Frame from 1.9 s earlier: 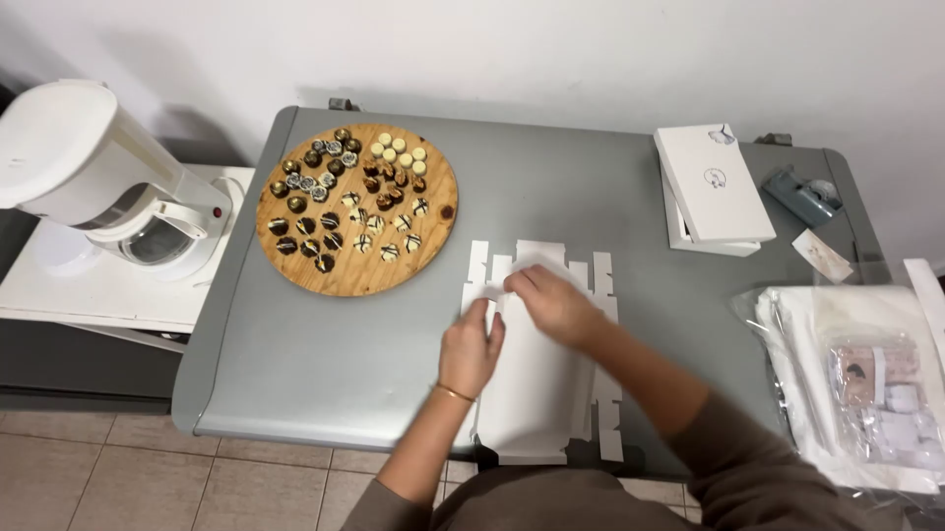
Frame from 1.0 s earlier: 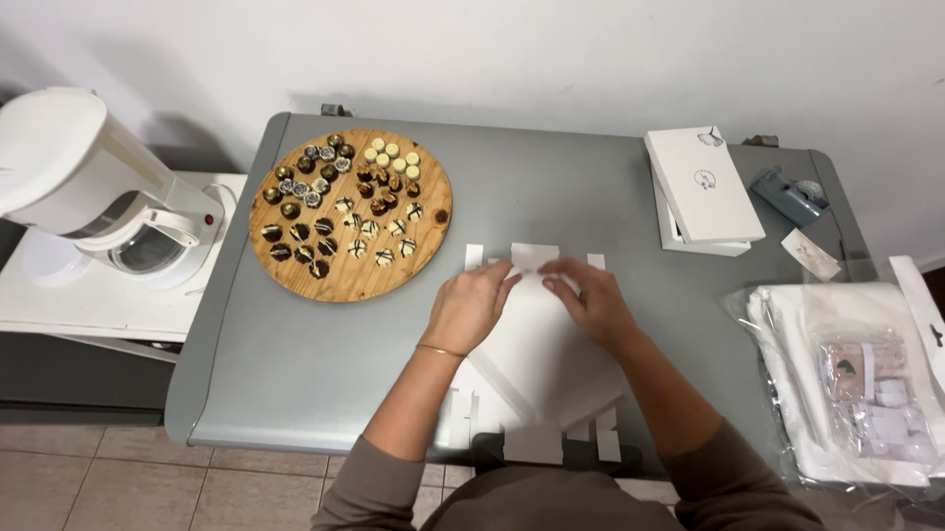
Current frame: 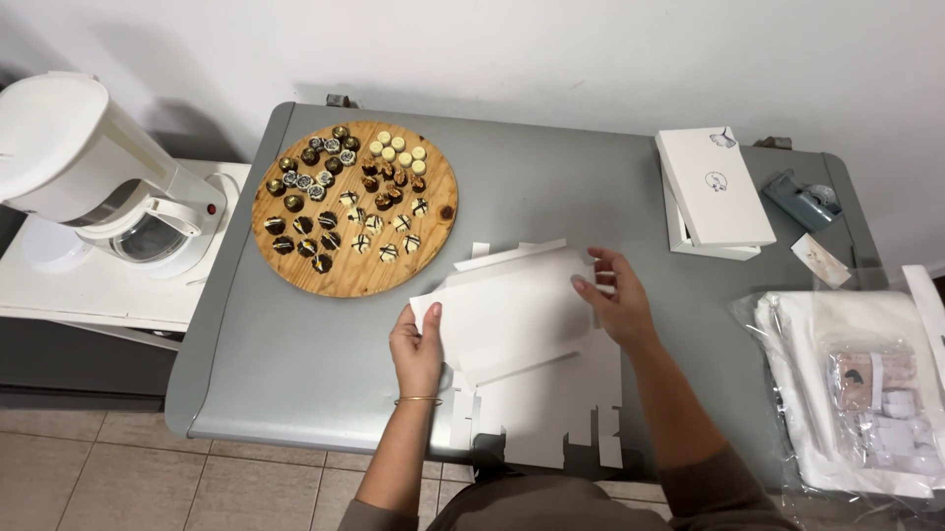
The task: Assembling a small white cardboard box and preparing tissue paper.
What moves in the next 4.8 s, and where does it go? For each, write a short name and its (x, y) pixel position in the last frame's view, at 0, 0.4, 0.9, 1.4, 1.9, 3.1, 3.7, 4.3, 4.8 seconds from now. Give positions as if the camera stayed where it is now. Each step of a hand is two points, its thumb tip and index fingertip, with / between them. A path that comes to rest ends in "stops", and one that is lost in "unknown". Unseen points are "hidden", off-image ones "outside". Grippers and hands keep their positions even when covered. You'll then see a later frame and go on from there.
white cardboard box lid with blue print: (509, 314) (503, 331) (513, 351) (512, 338) (532, 334) (529, 350) (523, 356) (525, 371) (523, 376)
left hand: (436, 307)/(439, 301) (511, 299)/(489, 249) (510, 303)/(517, 291) (485, 294)/(480, 286) (485, 282)/(431, 249) (484, 305)/(468, 279) (494, 318)/(482, 297) (497, 301)/(485, 300) (492, 323)/(483, 304)
right hand: (576, 279)/(588, 256) (557, 289)/(555, 268) (560, 286)/(554, 283) (569, 288)/(595, 250) (568, 265)/(572, 243) (565, 286)/(565, 281) (551, 311)/(555, 298) (543, 302)/(549, 293) (550, 316)/(550, 308)

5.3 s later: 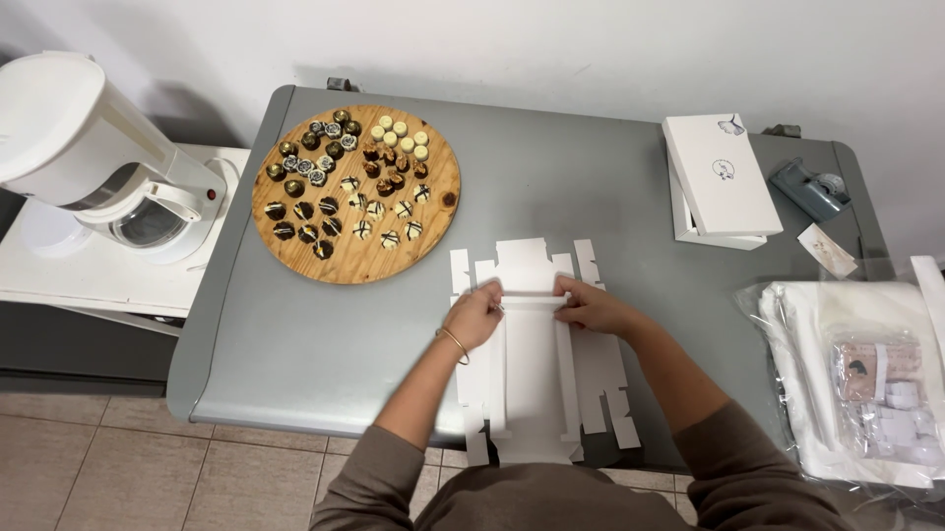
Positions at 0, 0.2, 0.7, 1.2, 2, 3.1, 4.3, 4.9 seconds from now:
white cardboard box lid with blue print: (532, 373) (533, 375) (534, 377) (533, 374) (533, 377) (539, 321) (528, 380) (527, 391)
left hand: (501, 312)/(497, 303) (501, 311)/(504, 303) (506, 317)/(502, 305) (500, 308)/(512, 293) (525, 316)/(553, 310) (483, 323)/(481, 312) (489, 325)/(488, 310) (491, 330)/(492, 316)
right hand: (554, 314)/(561, 306) (555, 312)/(563, 309) (570, 344)/(562, 311) (555, 313)/(561, 307) (553, 326)/(562, 305) (540, 384)/(530, 388) (558, 328)/(554, 322) (549, 333)/(554, 331)

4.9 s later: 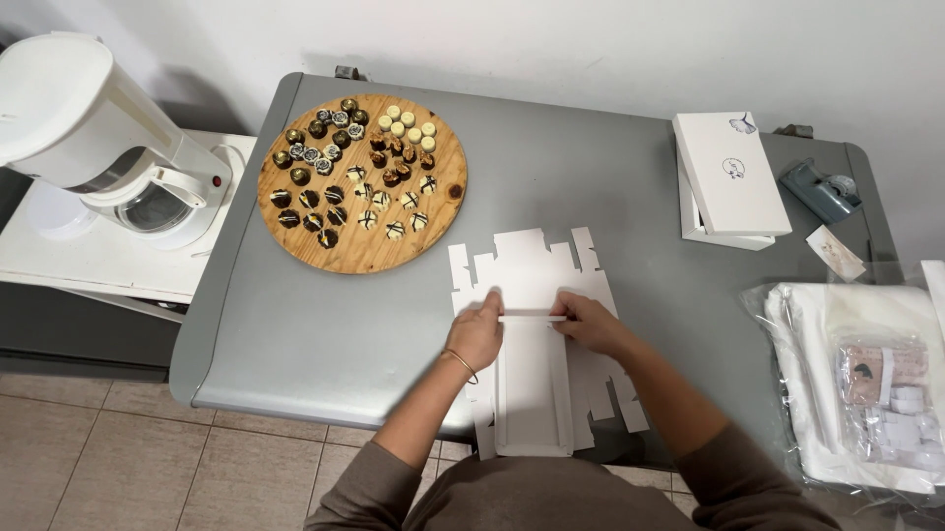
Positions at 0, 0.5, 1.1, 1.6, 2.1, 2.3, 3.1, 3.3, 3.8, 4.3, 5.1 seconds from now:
white cardboard box lid with blue print: (532, 383) (533, 387) (535, 384) (532, 382) (534, 386) (534, 385) (544, 381) (549, 372) (551, 371) (551, 356) (549, 330)
left hand: (496, 323)/(497, 308) (498, 332)/(499, 300) (501, 314)/(509, 301) (542, 316)/(544, 314) (545, 319)/(543, 310) (541, 319)/(545, 308) (501, 314)/(505, 311) (501, 316)/(502, 313) (508, 308)/(510, 311) (522, 349)/(508, 347) (513, 321)/(505, 327)
right hand: (554, 326)/(559, 325) (562, 351)/(556, 327) (557, 325)/(563, 320) (557, 322)/(564, 319) (551, 342)/(561, 321) (556, 339)/(562, 321) (506, 349)/(529, 341) (494, 364)/(516, 344) (512, 353)/(524, 332) (577, 338)/(585, 337) (586, 361)/(572, 329)

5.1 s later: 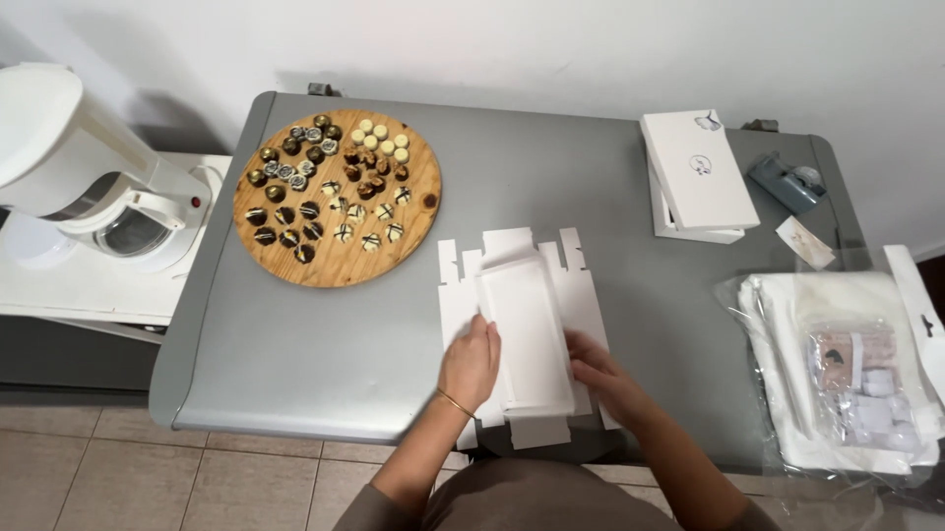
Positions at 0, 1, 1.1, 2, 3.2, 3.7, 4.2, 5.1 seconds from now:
white cardboard box lid with blue print: (526, 335) (683, 166) stops
flat white and beige cardboard box blank: (523, 333) (506, 338) (506, 340) (545, 324) (541, 380) (541, 370) stops
left hand: (494, 327)/(488, 333) (442, 322)/(414, 305) (444, 318)/(416, 306) (472, 264)/(458, 236) (522, 399)/(512, 326) (523, 308)/(543, 286) (526, 330)/(530, 316) (515, 307)/(519, 293)
right hand: (568, 364)/(554, 332) (568, 312)/(596, 278) (558, 336)/(587, 296) (537, 418)/(529, 359) (556, 405)/(579, 332) (556, 316)/(535, 294) (557, 325)/(546, 320) (536, 311)/(527, 298)

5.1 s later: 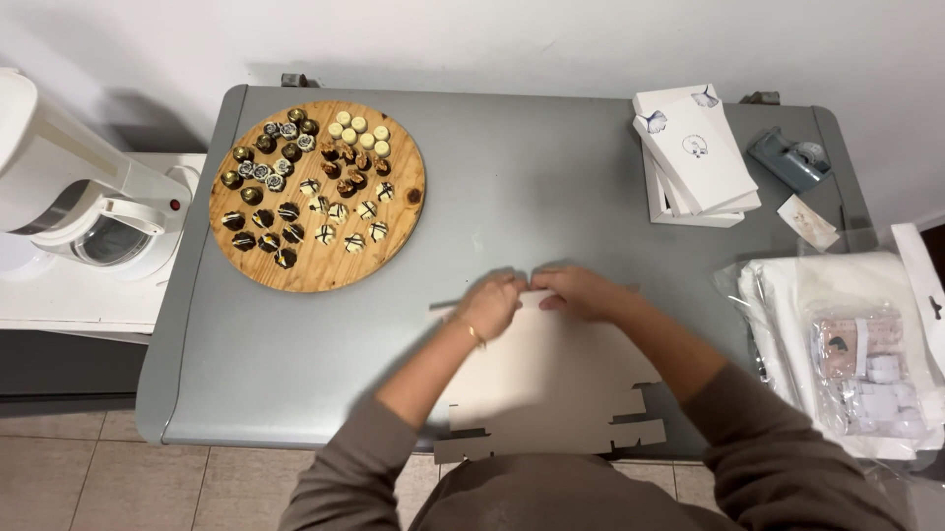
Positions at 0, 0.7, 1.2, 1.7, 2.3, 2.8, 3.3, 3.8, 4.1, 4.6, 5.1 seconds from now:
left hand: (519, 301)/(523, 287) (511, 335)/(522, 307) (518, 331)/(513, 318) (514, 331)/(518, 324) (521, 333)/(523, 334) (520, 317)/(513, 318) (503, 322)/(504, 322) (494, 326)/(494, 315) (493, 312)/(487, 306) (509, 334)/(476, 287) (492, 303)/(499, 295)
right hand: (541, 306)/(532, 292) (557, 329)/(539, 306) (538, 334)/(532, 315) (540, 328)/(528, 317) (545, 324)/(541, 318) (546, 317)/(555, 312) (557, 316)/(555, 308) (567, 314)/(568, 300) (566, 305)/(571, 299) (586, 308)/(590, 280) (586, 288)/(575, 280)

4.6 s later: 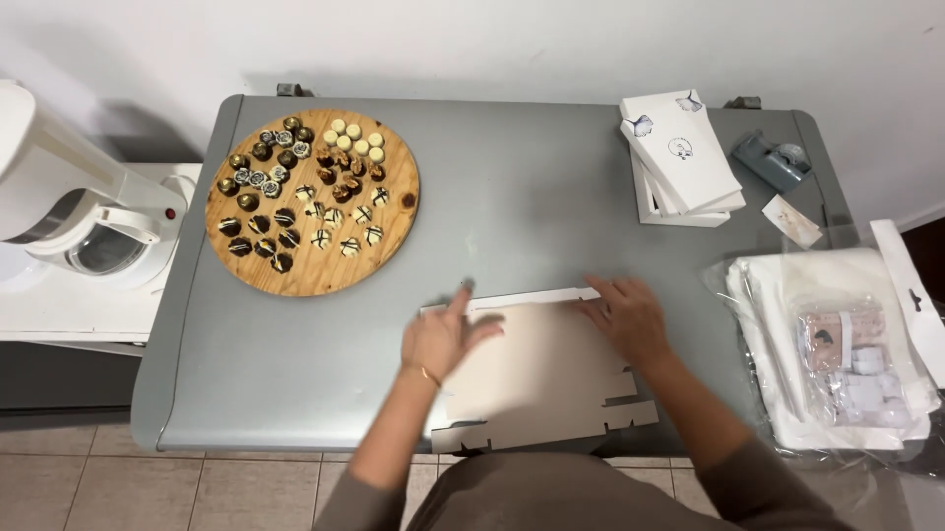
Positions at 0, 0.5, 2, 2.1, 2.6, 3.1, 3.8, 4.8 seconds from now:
left hand: (503, 332)/(469, 286) (485, 302)/(492, 294) (507, 340)/(510, 322) (516, 380)/(511, 326) (506, 306)/(515, 290) (501, 312)/(515, 308) (502, 317)/(505, 302) (453, 328)/(473, 300)
right hand: (578, 305)/(581, 278) (577, 286)/(567, 278) (552, 346)/(532, 326) (540, 374)/(524, 336) (541, 311)/(537, 302) (547, 311)/(528, 314) (546, 317)/(537, 304) (578, 332)/(563, 309)

